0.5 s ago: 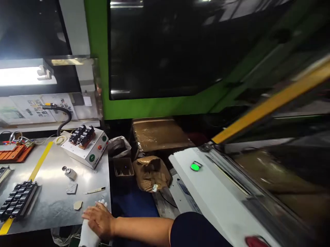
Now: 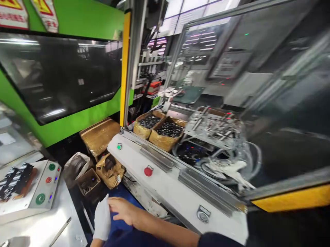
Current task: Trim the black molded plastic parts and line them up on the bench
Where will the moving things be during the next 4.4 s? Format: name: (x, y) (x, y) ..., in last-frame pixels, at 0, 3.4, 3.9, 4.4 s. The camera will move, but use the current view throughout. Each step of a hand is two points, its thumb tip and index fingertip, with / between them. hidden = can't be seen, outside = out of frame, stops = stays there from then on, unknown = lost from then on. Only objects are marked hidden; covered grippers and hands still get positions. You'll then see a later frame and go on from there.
handful of bluish metal inserts: hidden hidden (150, 128) (155, 116)

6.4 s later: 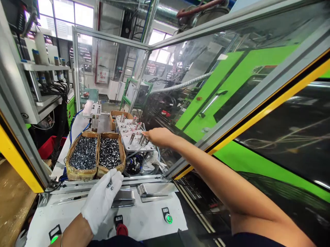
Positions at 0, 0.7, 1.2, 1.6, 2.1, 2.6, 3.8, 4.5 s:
handful of bluish metal inserts: (110, 185) (108, 187) (105, 180) (108, 182) (106, 182) hidden hidden hidden
left hand: (108, 178)/(110, 169) (108, 183)/(110, 170) (99, 171)/(108, 164) (99, 170)/(107, 162) (105, 171)/(110, 162) (91, 148)/(89, 143) (87, 152)/(88, 154) (87, 151)/(98, 150)
right hand: (146, 137)/(144, 138) (143, 133)/(144, 133) (147, 133)/(145, 133) (113, 185)/(113, 180) (109, 181)/(108, 182) (138, 120)/(137, 122) (134, 118)/(134, 119) (101, 162)/(104, 165)

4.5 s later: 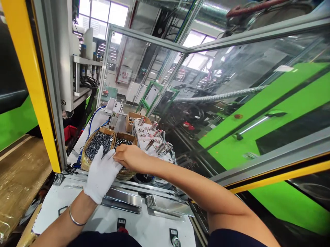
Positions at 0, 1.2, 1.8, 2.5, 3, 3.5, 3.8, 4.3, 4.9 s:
left hand: (104, 146)/(115, 148) (96, 152)/(101, 145) (101, 155)/(105, 148) (115, 145)/(122, 145) (114, 148)/(118, 148) (114, 150)/(119, 147) (122, 155)/(122, 150) (120, 153)/(124, 152) (117, 149)/(122, 150)
right hand: (115, 160)/(117, 164) (132, 130)/(129, 130) (121, 161)/(118, 161) (133, 139)/(129, 139) (149, 127)/(147, 126) (148, 125)/(146, 125) (146, 128)/(143, 129) (145, 129)/(143, 131) (129, 148)/(127, 149)

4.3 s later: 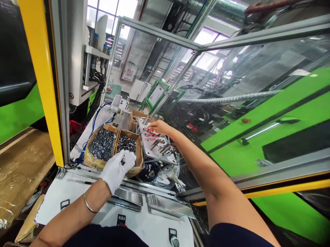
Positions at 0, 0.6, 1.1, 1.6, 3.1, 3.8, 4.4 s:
handful of dark metal inserts: (123, 161) (126, 159) (129, 162) (129, 161) (127, 165) stops
left hand: (124, 151)/(127, 151) (121, 148)/(126, 149) (128, 152)/(129, 151) (129, 152)/(131, 148) (131, 148)/(135, 157) (134, 154)/(135, 152) (131, 148)/(134, 158)
right hand: (149, 129)/(147, 131) (133, 147)/(131, 148) (134, 160)/(134, 161) (136, 154)/(136, 157) unknown

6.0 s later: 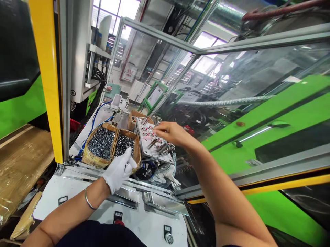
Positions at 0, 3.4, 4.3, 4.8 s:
right hand: (151, 135)/(149, 137) outside outside outside

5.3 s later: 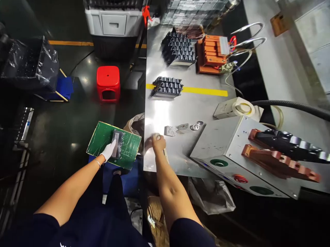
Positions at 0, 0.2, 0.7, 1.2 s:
small off-white wiping pad: (157, 137) (126, 134) (122, 135) (122, 137)
right hand: (155, 136)/(157, 137) (126, 136)/(128, 131) (118, 140)/(120, 137) (118, 142)/(120, 140)

